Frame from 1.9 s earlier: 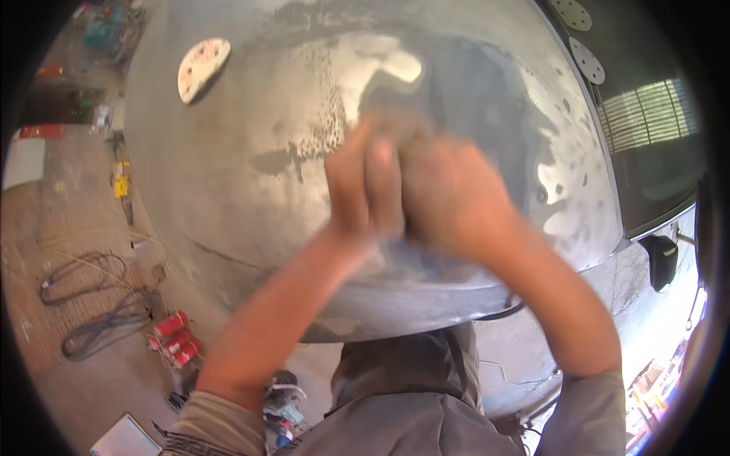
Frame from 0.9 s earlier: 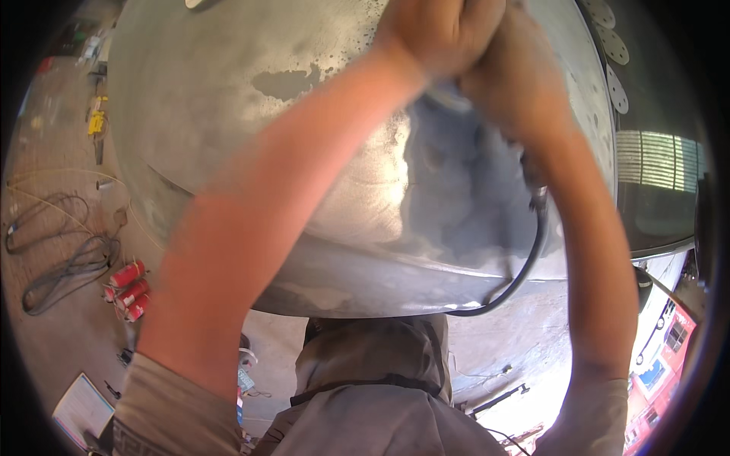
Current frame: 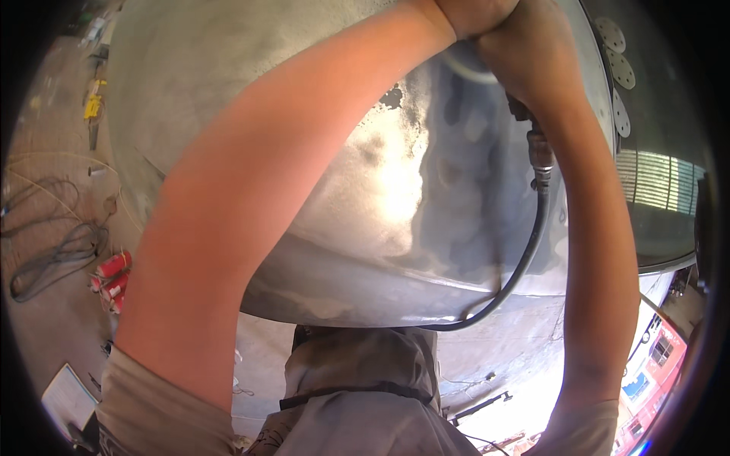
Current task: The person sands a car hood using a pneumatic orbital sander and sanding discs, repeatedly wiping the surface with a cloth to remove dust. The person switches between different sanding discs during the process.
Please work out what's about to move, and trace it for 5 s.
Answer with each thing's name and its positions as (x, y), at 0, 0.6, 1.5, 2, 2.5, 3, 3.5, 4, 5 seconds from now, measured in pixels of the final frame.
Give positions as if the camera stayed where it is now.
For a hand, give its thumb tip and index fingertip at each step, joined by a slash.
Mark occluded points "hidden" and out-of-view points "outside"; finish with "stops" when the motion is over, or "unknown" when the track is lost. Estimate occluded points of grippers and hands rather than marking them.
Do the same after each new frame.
blue pneumatic orbital sander: (485, 55) (478, 89) (478, 76) (475, 55) (482, 144) (474, 164) (469, 128) (485, 81) (478, 72)
black air hose: (519, 271) (513, 279) (501, 272) (508, 267) (486, 296) (509, 308) (518, 296) (523, 287) (517, 279)
left hand: outside (526, 9)/(510, 32) outside/(511, 13) outside (530, 34)/(522, 48) (495, 60)/(509, 82) (495, 10)/(511, 40) outside/(519, 11) outside/(525, 5)
right hand: (476, 14)/outside (474, 74)/(474, 52) (477, 46)/(486, 32) (480, 32)/(485, 18) (473, 94)/(475, 78) (450, 136)/(452, 111) (449, 88)/(457, 71) (483, 48)/(484, 34) (483, 40)/(482, 20)

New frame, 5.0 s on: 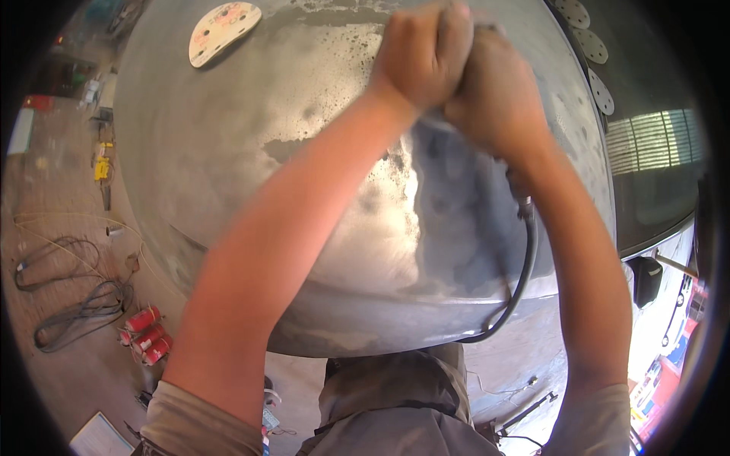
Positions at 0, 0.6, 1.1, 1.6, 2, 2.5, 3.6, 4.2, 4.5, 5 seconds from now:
blue pneumatic orbital sander: (454, 105) (456, 141) (471, 247) (471, 262) (474, 270) (467, 235) (538, 145) (400, 52) (445, 91) (431, 183)
black air hose: (519, 291) (510, 311) (482, 353) (485, 368) (484, 376) (505, 364) (433, 320) (361, 283) (334, 296) (266, 335)
left hand: (462, 5)/(484, 24) (469, 49)/(474, 73) (493, 153)/(500, 161) (498, 173)/(508, 173) (494, 188)/(500, 187) (474, 131)/(495, 142) (568, 161)/(516, 110) (421, 59)/(392, 15) (453, 102)/(452, 51) (432, 199)/(446, 151)
right hand: (454, 71)/(449, 51) (457, 129)/(454, 114) (462, 202)/(459, 193) (462, 224)/(462, 211) (463, 234)/(462, 218) (457, 201)/(459, 185) (537, 139)/(531, 119) (411, 350)/(415, 341) (371, 354)/(367, 335) (316, 361)/(315, 351)

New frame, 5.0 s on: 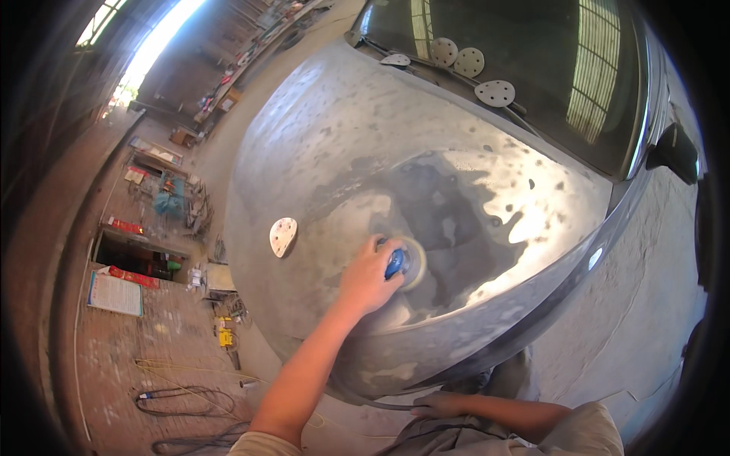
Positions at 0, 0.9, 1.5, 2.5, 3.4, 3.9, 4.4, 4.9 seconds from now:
blue pneumatic orbital sander: (398, 262) (359, 223) (381, 231) (373, 225) (393, 255) (384, 262) (399, 278) (407, 296)
black air hose: (371, 402) (372, 406) (376, 399) (375, 392) (380, 410) (381, 416) (391, 421) (398, 422)
left hand: (404, 270)/(397, 243) (374, 224)/(345, 213) (387, 230)/(359, 214) (379, 223)/(349, 210) (398, 251)/(369, 238) (398, 262)/(368, 248) (411, 283)/(381, 268) (415, 293)/(385, 279)
right hand: (410, 414)/(415, 412) (405, 425)/(419, 430) (420, 418)/(431, 424) (420, 414)/(427, 417) (426, 423)/(438, 424) (430, 430)/(443, 425) (443, 430)/(452, 422) (446, 423)/(449, 416)

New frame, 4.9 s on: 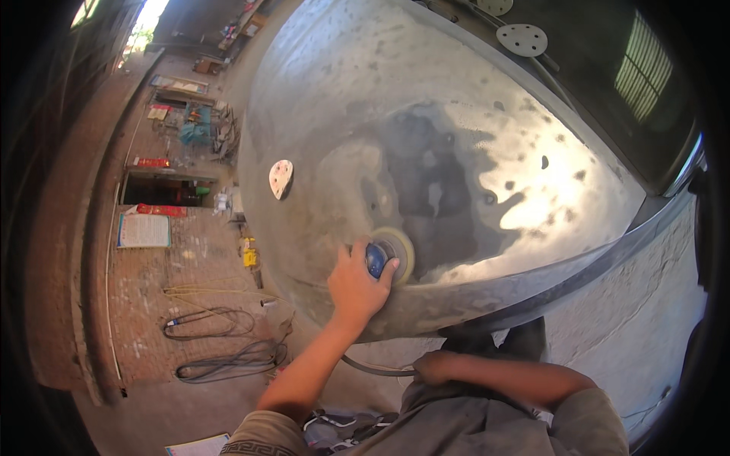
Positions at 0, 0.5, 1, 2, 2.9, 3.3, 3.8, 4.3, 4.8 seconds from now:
blue pneumatic orbital sander: (383, 258) (367, 251) (384, 258) (372, 260) (378, 259) (375, 249) (376, 260) (366, 244) (370, 259)
left hand: (391, 256)/(363, 237) (382, 253)/(351, 237) (393, 258)/(362, 239) (382, 257)/(350, 242) (391, 258)/(356, 243) (389, 249)/(353, 234) (389, 258)/(353, 243) (379, 245)/(345, 233) (381, 256)/(348, 243)
right hand: (414, 381)/(421, 374) (417, 386)/(422, 377) (423, 384)/(425, 374) (423, 380)/(426, 374) (427, 377)/(427, 373) (427, 378)/(428, 373) (429, 382)/(430, 375) stops

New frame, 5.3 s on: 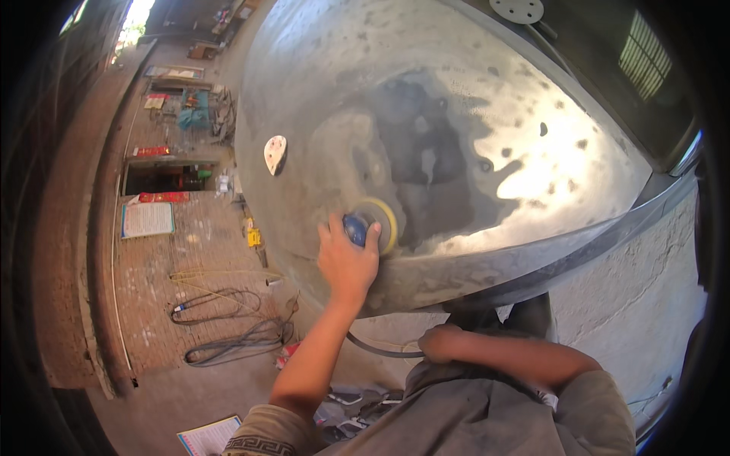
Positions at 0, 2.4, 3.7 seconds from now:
blue pneumatic orbital sander: (364, 228) (435, 99) (369, 103)
black air hose: (379, 351) (526, 260) (463, 256)
left hand: (377, 229)/(343, 216) (334, 238)/(317, 222) unknown
right hand: (431, 358)/(431, 351) (421, 100)/(430, 83) (359, 106)/(365, 88)

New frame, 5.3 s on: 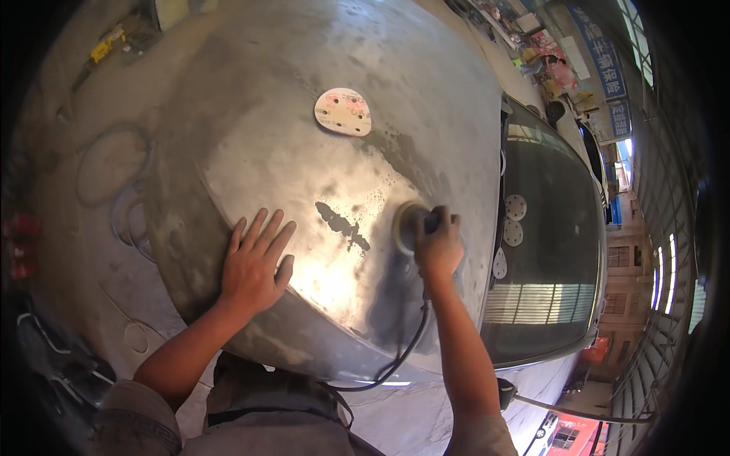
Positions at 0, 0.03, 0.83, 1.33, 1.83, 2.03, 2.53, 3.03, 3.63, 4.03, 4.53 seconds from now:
blue pneumatic orbital sander: (419, 226) (434, 223) (446, 251) (467, 250) (454, 267) (423, 301) (431, 284) (435, 296) (453, 279) (445, 278) (454, 268)
white sanding disc with red print: (343, 112) (343, 112) (343, 112) (343, 112) (343, 112) (343, 112) (348, 113) (348, 109) (353, 113) (353, 113) (359, 114)
black air hose: (399, 359) (404, 359) (414, 366) (420, 369) (416, 376) (397, 401) (399, 395) (409, 394) (420, 382) (414, 384) (412, 384)
left hand: (289, 259)/(293, 224) (290, 258)/(294, 224) (289, 261)/(294, 225) (288, 259)/(295, 224) (288, 258)/(292, 223) (292, 249)/(291, 213) (344, 139)/(343, 120) (344, 127)/(343, 117) (342, 133)/(345, 121) (345, 127)/(345, 120) (355, 114)/(359, 108)
right hand: (425, 215)/(441, 212) (430, 212)/(445, 211) (445, 242)/(458, 242) (468, 237)/(479, 240) (455, 256)/(466, 258) (421, 296)/(435, 293) (427, 279)/(441, 275) (431, 290)/(445, 286) (453, 271)/(466, 270) (443, 272)/(456, 269) (452, 261)/(466, 260)

